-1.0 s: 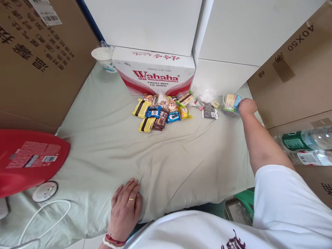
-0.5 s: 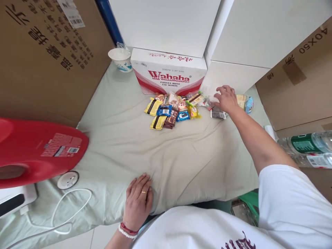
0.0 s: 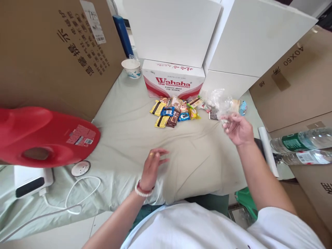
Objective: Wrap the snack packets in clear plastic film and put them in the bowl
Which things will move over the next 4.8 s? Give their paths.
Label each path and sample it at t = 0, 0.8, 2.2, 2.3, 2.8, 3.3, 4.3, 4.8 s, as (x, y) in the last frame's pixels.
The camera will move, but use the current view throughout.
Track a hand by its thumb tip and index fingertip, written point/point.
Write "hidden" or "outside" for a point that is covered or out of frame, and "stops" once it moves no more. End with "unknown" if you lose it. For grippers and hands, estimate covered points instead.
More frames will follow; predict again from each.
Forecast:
clear plastic film sheet: (220, 105) (194, 150) (183, 154) (189, 154) (194, 158) (189, 156) stops
left hand: (159, 154)/(163, 152) (179, 149)/(178, 148) (165, 148)/(165, 144) (177, 153)/(179, 143) (179, 157)/(173, 140) (177, 154)/(170, 139) (177, 158)/(170, 140) (177, 158)/(170, 140)
right hand: (231, 118)/(231, 119) (220, 171)/(218, 171) (197, 141)/(201, 137) (199, 140)/(202, 135) (211, 144)/(209, 139) (197, 144)/(193, 137) (190, 101)/(191, 101) unknown

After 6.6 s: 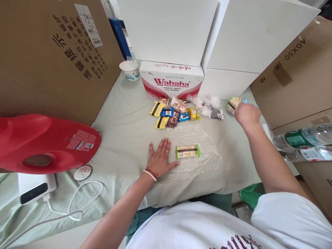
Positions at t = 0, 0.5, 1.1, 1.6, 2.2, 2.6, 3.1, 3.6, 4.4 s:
clear plastic film sheet: (193, 154) (193, 154) (193, 154) (193, 154) (192, 155) (189, 149) (189, 140) (187, 144) (194, 147)
green-edged cracker packet: (188, 151) (188, 151) (188, 151) (188, 151) (188, 151) (188, 147) (187, 145) (187, 145) (192, 145)
left hand: (179, 160)/(171, 141) (179, 161)/(172, 141) (179, 161)/(172, 141) (173, 158)/(171, 141) (174, 167)/(174, 160) (178, 171)/(178, 152) (165, 144)/(163, 146) (169, 140)/(165, 137) (184, 147)/(186, 140)

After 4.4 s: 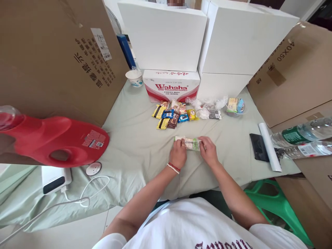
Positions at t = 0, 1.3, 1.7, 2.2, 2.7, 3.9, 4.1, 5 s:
clear plastic film sheet: (191, 144) (181, 141) (190, 152) (253, 101) (228, 102) (234, 103) stops
green-edged cracker packet: (191, 145) (181, 142) (190, 153) (253, 102) (229, 103) hidden hidden hidden
green-edged cracker packet: (191, 143) (181, 140) (190, 151) (253, 101) (228, 102) (234, 103) stops
clear plastic film sheet: (204, 112) (204, 112) (204, 112) (204, 112) (204, 112) (189, 183) (186, 179) (184, 160)
small crumpled plastic film wad: hidden hidden hidden hidden hidden (212, 142) (212, 142) (212, 128)
left hand: (184, 146)/(185, 140) (164, 149)/(166, 146) (189, 151)/(187, 146) (168, 162)/(171, 161) (155, 172)/(158, 169) (189, 178)/(191, 174) (176, 169)/(186, 174) (170, 171)/(165, 164)
right hand: (197, 145)/(193, 140) (182, 144)/(182, 140) (196, 148)/(191, 144) (252, 104)/(263, 95) (229, 96)/(231, 90) (199, 163)/(199, 163) (198, 160)/(198, 161) (213, 131)/(212, 127)

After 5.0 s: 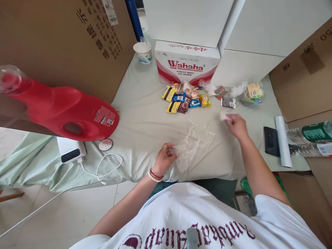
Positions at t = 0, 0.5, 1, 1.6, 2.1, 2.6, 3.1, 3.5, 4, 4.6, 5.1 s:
clear plastic film sheet: (254, 91) (254, 91) (254, 91) (253, 91) (258, 82) (240, 85) stops
green-edged cracker packet: (254, 91) (254, 91) (254, 91) (253, 91) (258, 82) (240, 85) stops
clear plastic film sheet: (193, 145) (200, 140) (208, 134) (239, 141) (204, 143) (193, 144) (188, 140) (186, 136) (194, 142) (195, 138) (187, 141)
small crumpled plastic film wad: (225, 117) (220, 89) (211, 90) hidden hidden hidden hidden hidden hidden hidden hidden
clear plastic bowl: (253, 97) (253, 97) (253, 97) (249, 97) (255, 90) (239, 90) stops
right hand: (225, 120)/(224, 116) (222, 87)/(228, 81) (213, 82)/(216, 83) (255, 102)/(261, 96) (254, 99)/(256, 93) (240, 101)/(243, 96) unknown

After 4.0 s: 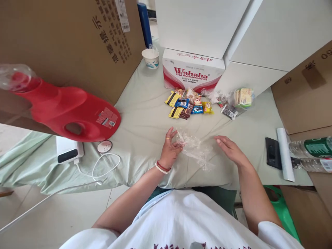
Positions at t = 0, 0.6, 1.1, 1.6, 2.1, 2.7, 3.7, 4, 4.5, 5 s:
clear plastic film sheet: (195, 149) (197, 145) (188, 147) (198, 142) (196, 150) (202, 158) stops
blue snack packet with barcode: (182, 103) (182, 103) (182, 103) (182, 103) (182, 103) (182, 103) (179, 102) (201, 102) (207, 119) (207, 119)
brown chocolate snack packets: (187, 111) (187, 111) (187, 111) (187, 111) (187, 111) (187, 111) (187, 111) (187, 111) (185, 115) (230, 133)
left hand: (185, 147)/(172, 127) (193, 145)/(188, 142) (165, 148)/(162, 142) (188, 146)/(190, 135) (176, 141)/(172, 138) (172, 141)/(172, 131) (186, 156)/(186, 141) (186, 158)/(187, 141) (185, 157)/(186, 141) (184, 157)/(184, 140)
right hand: (213, 143)/(208, 141) (202, 141)/(200, 145) (203, 142)/(203, 144) (206, 144)/(203, 133) (217, 166)/(212, 160) (194, 151)/(198, 139) (179, 103)/(181, 99) (198, 107)/(197, 101) (186, 108)/(181, 111) (230, 138)/(228, 131)

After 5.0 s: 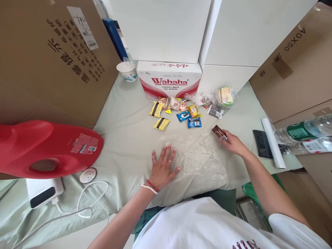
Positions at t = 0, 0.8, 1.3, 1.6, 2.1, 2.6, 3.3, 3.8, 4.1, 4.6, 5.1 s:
clear plastic film sheet: (201, 158) (201, 158) (201, 158) (201, 158) (201, 158) (201, 158) (185, 157) (183, 150) (186, 154) (189, 155) (194, 155)
brown chocolate snack packets: (220, 133) (186, 157) (189, 158) (188, 159) (197, 156) (190, 157) (189, 158) (189, 156) (192, 155) (185, 154) (189, 154)
left hand: (179, 167)/(176, 150) (185, 171)/(175, 149) (185, 172)/(176, 150) (183, 170)/(178, 150) (179, 165)/(178, 151) (170, 164)/(173, 151) (167, 159)/(167, 158) (152, 159)/(155, 152) (186, 168)/(192, 159) (180, 170)/(188, 164) (178, 157)/(179, 156)
right hand: (221, 139)/(218, 133) (188, 166)/(185, 148) (190, 159)/(188, 148) (190, 166)/(184, 154) (200, 161)/(194, 149) (194, 167)/(189, 153) (204, 155)/(199, 154) (187, 138)/(186, 130) (183, 145)/(182, 143) (190, 162)/(181, 158) (191, 168)/(181, 161)

